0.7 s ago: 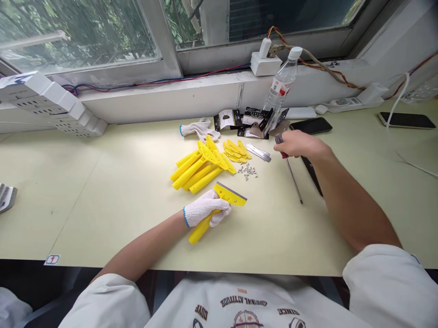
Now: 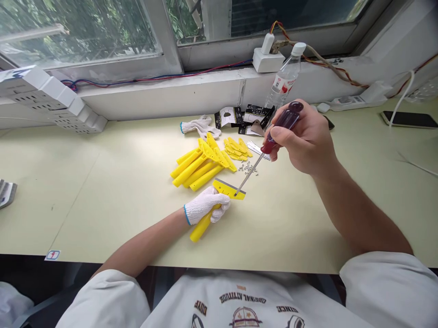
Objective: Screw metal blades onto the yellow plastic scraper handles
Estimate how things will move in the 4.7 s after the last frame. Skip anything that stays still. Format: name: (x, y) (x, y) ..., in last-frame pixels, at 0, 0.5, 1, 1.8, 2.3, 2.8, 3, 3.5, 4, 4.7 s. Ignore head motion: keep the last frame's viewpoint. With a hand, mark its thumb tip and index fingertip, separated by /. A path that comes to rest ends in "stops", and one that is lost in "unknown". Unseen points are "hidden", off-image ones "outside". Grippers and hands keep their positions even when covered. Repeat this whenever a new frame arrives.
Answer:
red-handled screwdriver: (266, 149) (266, 166) (270, 171) (272, 178) (276, 170) (268, 172) (268, 185) (270, 182) (267, 174) (269, 174)
right hand: (267, 129)/(273, 125) (264, 161)/(276, 153) (275, 154)/(311, 160) (285, 176)/(284, 175) (286, 161)/(297, 166) (287, 164)/(273, 162) (299, 194)/(275, 182) (286, 177)/(277, 165) (281, 164)/(274, 157) (283, 168)/(276, 161)

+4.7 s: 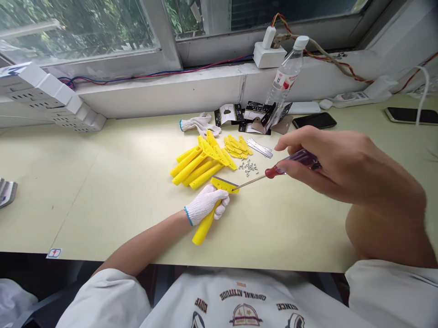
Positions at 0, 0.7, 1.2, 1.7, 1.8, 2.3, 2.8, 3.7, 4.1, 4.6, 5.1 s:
red-handled screwdriver: (270, 172) (268, 176) (297, 160) (291, 157) stops
left hand: (230, 194)/(225, 202) (230, 194)/(225, 202) (229, 194)/(225, 204) (230, 196)/(227, 203) (231, 198)/(228, 206) (234, 201)/(229, 208) (232, 198)/(232, 203) (233, 197)/(235, 199) (231, 193)/(230, 204) (231, 194)/(230, 203) (230, 193)/(223, 204)
right hand: (284, 165)/(278, 159) (291, 182)/(280, 170) (307, 139)/(294, 111) (275, 141)/(277, 136) (261, 145)/(264, 140) (226, 173)/(226, 190) (229, 181)/(228, 186) (248, 159)/(243, 164) (239, 189)/(239, 192) (240, 187)/(233, 192) (236, 191)/(229, 195)

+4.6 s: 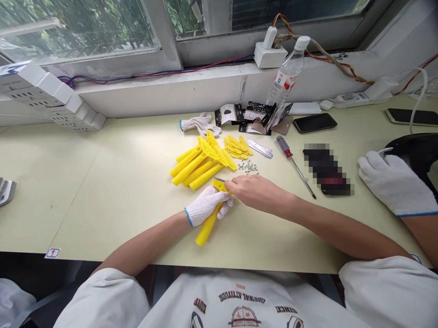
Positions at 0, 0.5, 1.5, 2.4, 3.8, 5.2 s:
yellow scraper with blade: (215, 212) (214, 212) (214, 211) (213, 214) (211, 213) (212, 183)
left hand: (232, 195)/(230, 204) (230, 194)/(223, 205) (233, 198)/(229, 205) (235, 206)/(232, 210) (229, 207)/(237, 196) (221, 191)/(230, 175)
right hand: (240, 188)/(233, 193) (236, 191)/(229, 195) (237, 179)/(238, 180) (239, 196)/(246, 194) (235, 195)/(243, 209) (246, 152)/(250, 155)

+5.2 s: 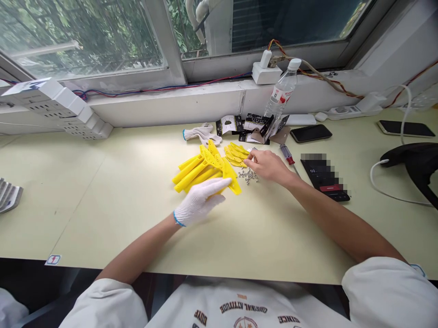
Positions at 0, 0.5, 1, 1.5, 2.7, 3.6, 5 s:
yellow scraper with blade: (214, 190) (184, 153) (184, 157) stops
yellow scraper handle: (211, 181) (211, 181) (211, 181) (211, 181) (213, 177) (224, 203) (222, 223)
left hand: (221, 198)/(230, 182) (191, 149)/(192, 138) (160, 138)/(166, 140) (173, 143)/(175, 140) (229, 186)/(236, 186) (230, 201)/(227, 191) (243, 209)/(244, 204)
right hand: (246, 161)/(249, 163) (240, 169)/(244, 171) (215, 231)/(222, 230) (215, 229)/(222, 228) (214, 251)/(222, 246) (246, 157)/(249, 164) (241, 193)/(245, 192)

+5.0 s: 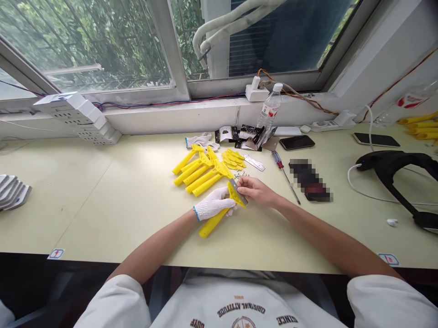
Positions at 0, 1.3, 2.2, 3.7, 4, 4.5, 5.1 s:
metal scraper blade: (239, 190) (240, 201) (241, 198) (245, 207) (247, 202) (241, 199) (236, 201)
left hand: (238, 203)/(239, 200) (239, 205)/(238, 210) (241, 201)/(237, 207) (232, 194)/(230, 200) (233, 195)/(230, 200) (237, 202)/(236, 203) (238, 200)/(233, 204)
right hand: (236, 189)/(240, 190) (237, 200)/(238, 197) (236, 188)/(238, 193) (255, 212)/(250, 209) (254, 206)/(256, 206) (238, 200)/(242, 198) (233, 201)/(238, 199)

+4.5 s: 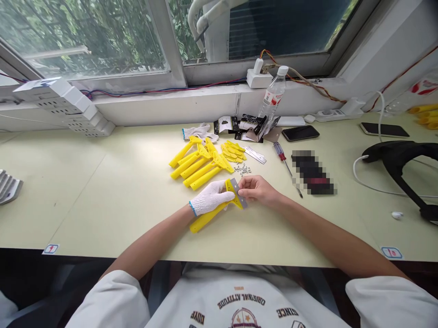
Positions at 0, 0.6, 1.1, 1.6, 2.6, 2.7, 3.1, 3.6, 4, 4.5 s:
yellow scraper handle: (214, 212) (212, 215) (211, 216) (211, 213) (219, 198) (219, 198) (222, 195) (220, 197) (214, 206) (213, 203)
metal scraper blade: (240, 193) (235, 195) (233, 194) (231, 190) (231, 176) (232, 176) (232, 172) (237, 174) (243, 192) (241, 190)
small yellow clamp plate: hidden hidden hidden hidden (238, 146) (238, 146) (239, 147) (246, 158) (237, 189) (236, 190)
left hand: (236, 196)/(235, 197) (237, 194)/(232, 198) (235, 191)/(230, 197) (233, 187)/(230, 192) (232, 171)/(234, 168) (231, 171)/(234, 169) (236, 184)/(233, 176) (237, 190)/(243, 180) (232, 205)/(239, 200) (232, 200)/(237, 199)
right hand: (236, 194)/(241, 192) (232, 195)/(237, 193) (231, 193)/(236, 193) (231, 189)/(236, 193) (245, 149)/(244, 151) (246, 149)/(246, 152) (245, 150)/(248, 151) (246, 151)/(251, 152) (237, 180)/(239, 182) (237, 182)/(238, 183)

